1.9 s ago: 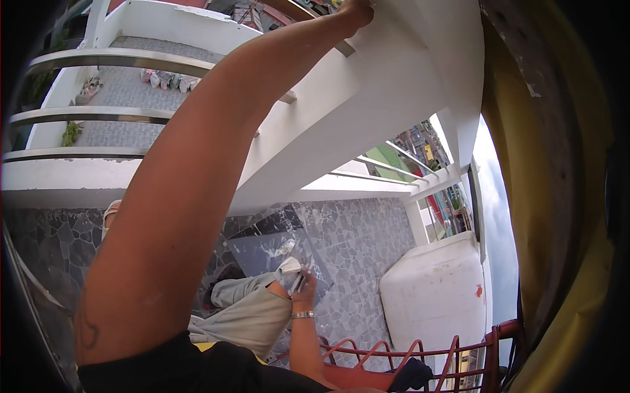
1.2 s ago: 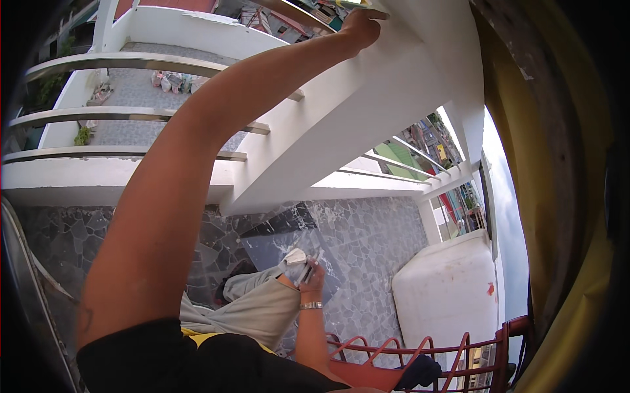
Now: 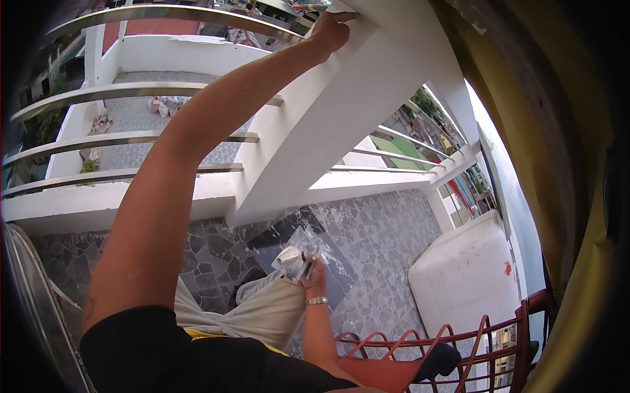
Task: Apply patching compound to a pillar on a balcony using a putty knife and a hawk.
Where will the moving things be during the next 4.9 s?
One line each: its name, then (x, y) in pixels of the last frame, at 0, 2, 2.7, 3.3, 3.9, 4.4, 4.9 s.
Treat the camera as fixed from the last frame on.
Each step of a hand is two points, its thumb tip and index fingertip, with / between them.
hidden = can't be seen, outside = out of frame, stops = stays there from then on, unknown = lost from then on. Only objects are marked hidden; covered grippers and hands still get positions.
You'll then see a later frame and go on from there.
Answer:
left hand: (338, 26)/(351, 15) (348, 24)/(351, 14) (327, 18)/(326, 6) (334, 30)/(341, 13) (336, 24)/(337, 7) (340, 35)/(351, 20) (269, 176)/(300, 172)

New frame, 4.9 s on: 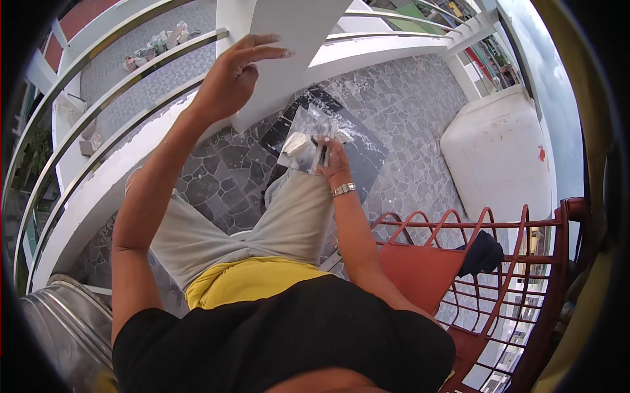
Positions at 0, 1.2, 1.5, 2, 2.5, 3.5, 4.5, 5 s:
wide metal putty knife with smeared blade: (320, 126) (312, 124) (311, 128) (312, 123) (308, 125) (303, 125) (296, 128) (308, 126)
left hand: (241, 68)/(277, 49) (226, 73)/(235, 51) unknown
right hand: (314, 150)/(315, 136) (316, 138)/(315, 137) (320, 142)/(314, 140) (323, 141)/(318, 138) (320, 138)/(315, 137) (316, 140)/(312, 139) (308, 142)/(305, 141) (316, 139)/(314, 140)

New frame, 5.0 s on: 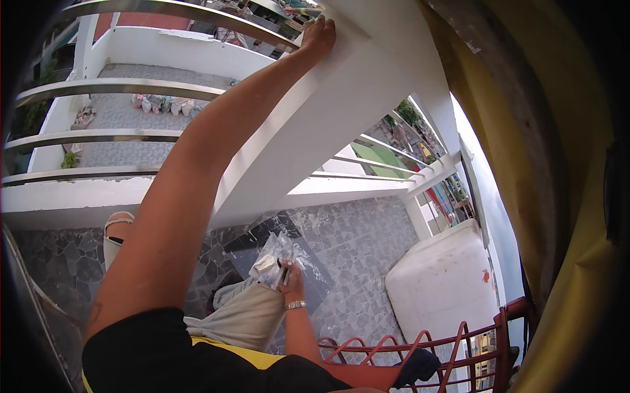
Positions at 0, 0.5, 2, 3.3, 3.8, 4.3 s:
left hand: (332, 20)/(328, 14) (328, 19)/(329, 12) (371, 62)/(374, 45) (330, 28)/(335, 17) (363, 56)/(367, 35) (357, 49)/(355, 36)

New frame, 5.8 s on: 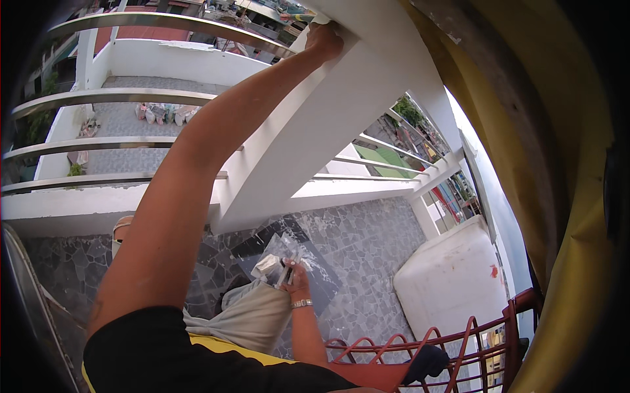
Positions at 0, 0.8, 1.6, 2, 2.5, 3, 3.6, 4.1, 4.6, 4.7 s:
wide metal putty knife loaded with compound: (270, 269) (271, 266) (270, 257) (248, 252) (237, 247) (216, 230) (233, 234) (230, 223) (217, 216) (216, 216)
wide metal putty knife with smeared blade: (282, 248) (285, 245) (302, 252) (278, 257) (270, 261) (286, 264) (257, 253) (350, 163) (373, 73) (374, 72)
left hand: (332, 41)/(334, 23) (343, 73)/(363, 49) (215, 256)/(216, 237) (220, 259)/(225, 252) (213, 253)/(217, 250) (200, 225)/(202, 221) (230, 207)/(236, 215) (229, 202)/(235, 211) (215, 197)/(219, 204) (213, 196)/(217, 202)
right hand: (287, 262)/(284, 261) (289, 260)/(288, 259) (281, 272)/(286, 261) (258, 266)/(262, 262) (255, 266)/(251, 267) (281, 269)/(281, 265) (275, 267)/(260, 252) (339, 177)/(343, 167) (366, 92)/(372, 65) (366, 91)/(373, 64)

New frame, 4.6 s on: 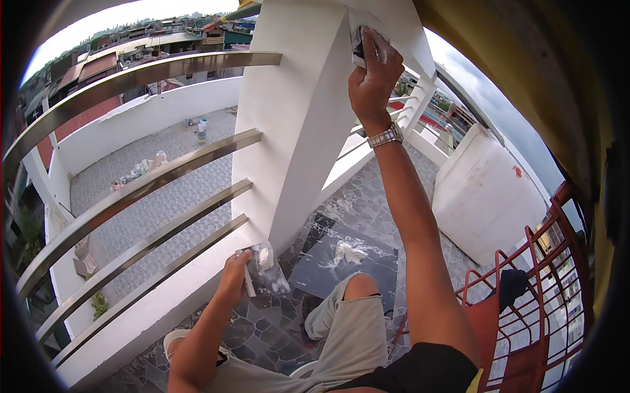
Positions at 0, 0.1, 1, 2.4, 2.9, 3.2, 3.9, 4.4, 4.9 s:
wide metal putty knife loaded with compound: (263, 269) (261, 270) (263, 269) (263, 262) (267, 257) (268, 260) (267, 259) (263, 262) (253, 263)
wide metal putty knife with smeared blade: (364, 41) (363, 39) (375, 67) (369, 36) (356, 48) (370, 38) (374, 33) (356, 53) (351, 46)
left hand: (249, 253)/(256, 256) (246, 253)/(253, 256) (247, 253)/(255, 255) (247, 245)/(257, 248) (249, 242)/(261, 243) (251, 243)/(264, 245) (250, 242)/(264, 245) (247, 243)/(258, 244) (236, 245)/(246, 248)
right hand: (362, 65)/(362, 33) (361, 64)/(362, 31) (373, 83)/(372, 56) (355, 51)/(351, 24) (336, 66)/(329, 45) (348, 57)/(344, 38) (349, 54)/(344, 35) (337, 66)/(333, 48) (361, 70)/(349, 44)

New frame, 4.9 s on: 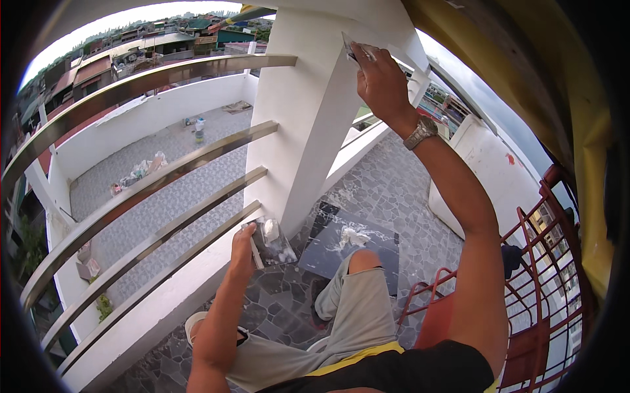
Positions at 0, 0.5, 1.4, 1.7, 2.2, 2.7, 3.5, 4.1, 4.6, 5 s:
wide metal putty knife loaded with compound: (270, 242) (267, 240) (322, 271) (251, 292) (313, 292) (325, 283) (345, 240) (326, 212) (352, 201) (357, 232)
wide metal putty knife with smeared blade: (354, 51) (368, 35) (346, 247) (414, 243) (354, 303) (339, 318) (347, 272) (347, 227) (369, 221) (376, 241)
plastic bucket with white rim: (319, 345) (319, 345) (319, 345) (319, 345) (319, 345) (319, 345) (319, 345) (336, 306) stops
left hand: (254, 225)/(262, 228) (250, 224)/(259, 227) (293, 247)/(311, 246) (231, 276)/(244, 265) (290, 279)/(301, 268) (304, 281)/(308, 273) (340, 312)/(333, 304) (355, 307)/(350, 305) (318, 255)/(312, 254) (342, 227)/(354, 218)
right hand: (363, 71)/(352, 50) (375, 51)/(365, 32) (361, 252)/(347, 247) (413, 254)/(410, 246) (359, 289)/(370, 266) (337, 306)/(336, 304) (360, 249)/(361, 259) (340, 216)/(351, 225) (362, 197)/(366, 204) (366, 213)/(358, 217)

